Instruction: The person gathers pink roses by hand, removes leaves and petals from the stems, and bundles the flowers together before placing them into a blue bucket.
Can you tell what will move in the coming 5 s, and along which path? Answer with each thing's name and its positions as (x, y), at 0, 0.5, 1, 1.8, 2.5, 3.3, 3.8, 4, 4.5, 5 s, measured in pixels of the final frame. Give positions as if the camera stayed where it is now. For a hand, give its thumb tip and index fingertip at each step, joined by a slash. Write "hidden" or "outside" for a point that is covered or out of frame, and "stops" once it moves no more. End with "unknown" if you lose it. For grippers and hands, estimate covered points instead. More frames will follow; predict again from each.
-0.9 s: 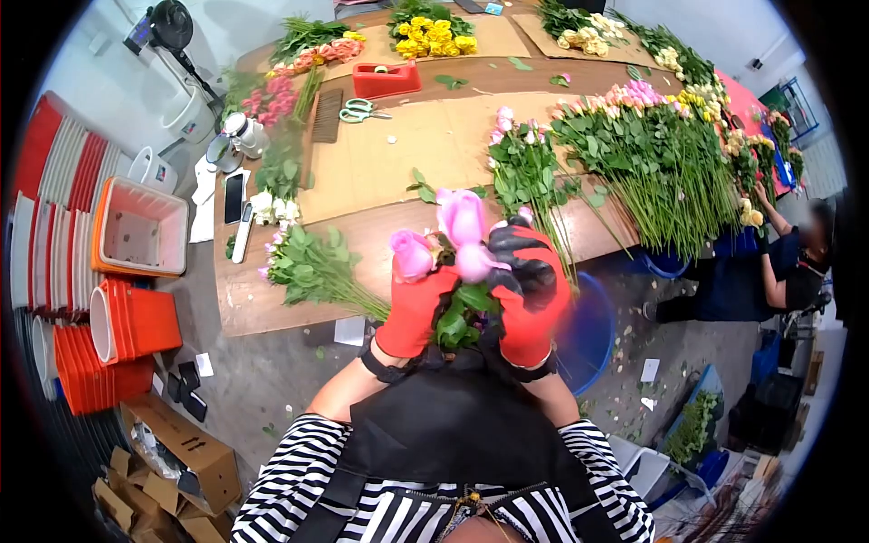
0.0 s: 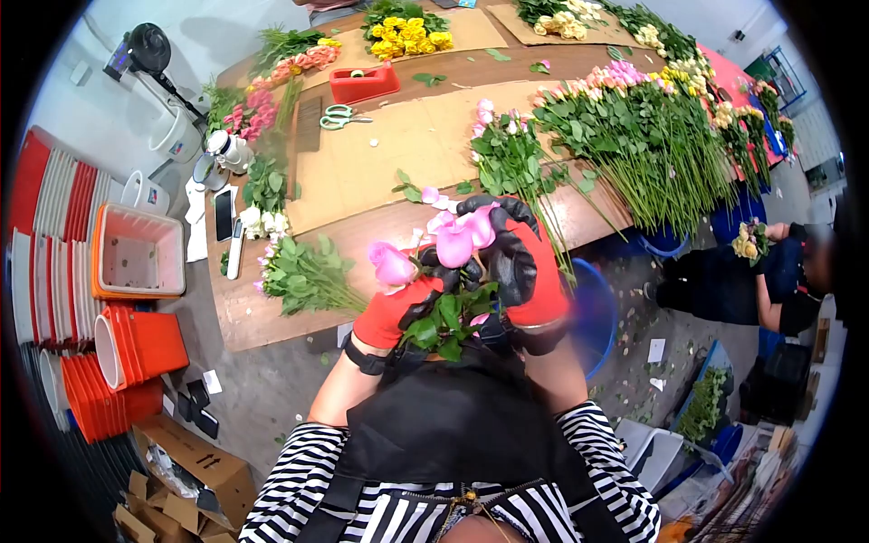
bunch of large pink roses: (441, 269) (397, 272) (398, 269) (388, 261) (379, 274) (415, 258) (429, 266) (419, 264) (427, 267) (431, 270)
left hand: (440, 280)/(446, 250) (390, 255)/(398, 236) (380, 233)/(395, 219) (376, 227)/(390, 214) (364, 239)/(374, 226) (428, 267)/(425, 234) (434, 290)/(431, 261) (429, 290)/(426, 259) (436, 284)/(430, 248) (448, 276)/(429, 252)
right hand: (501, 215)/(495, 208) (527, 238)/(548, 218) (527, 239)/(537, 223) (533, 236)/(537, 225) (526, 224)/(536, 213) (488, 267)/(498, 220) (489, 229)/(481, 213) (506, 243)/(505, 205) (487, 242)/(479, 225) (464, 258)/(483, 225)

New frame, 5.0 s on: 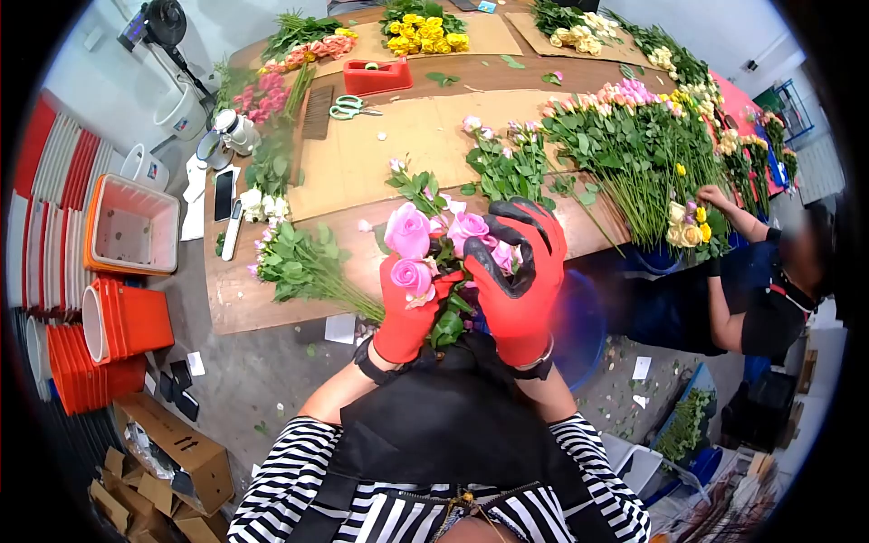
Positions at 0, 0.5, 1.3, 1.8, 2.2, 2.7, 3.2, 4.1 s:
bunch of large pink roses: (437, 265) (424, 258) (428, 255) (443, 256) (405, 253) (405, 259) (402, 247) (398, 246)
left hand: (452, 272)/(436, 247) (434, 274)/(430, 251) (445, 280)/(448, 257) (447, 274)/(446, 246) (396, 257)/(405, 240) (398, 248)/(402, 234) (391, 218)/(402, 206) (394, 217)/(400, 202)
right hand: (474, 254)/(496, 223) (531, 265)/(507, 246) (509, 275)/(505, 256) (487, 244)/(494, 222) (520, 255)/(515, 249) (522, 231)/(533, 224) (544, 230)/(553, 215) (598, 389)/(598, 387)

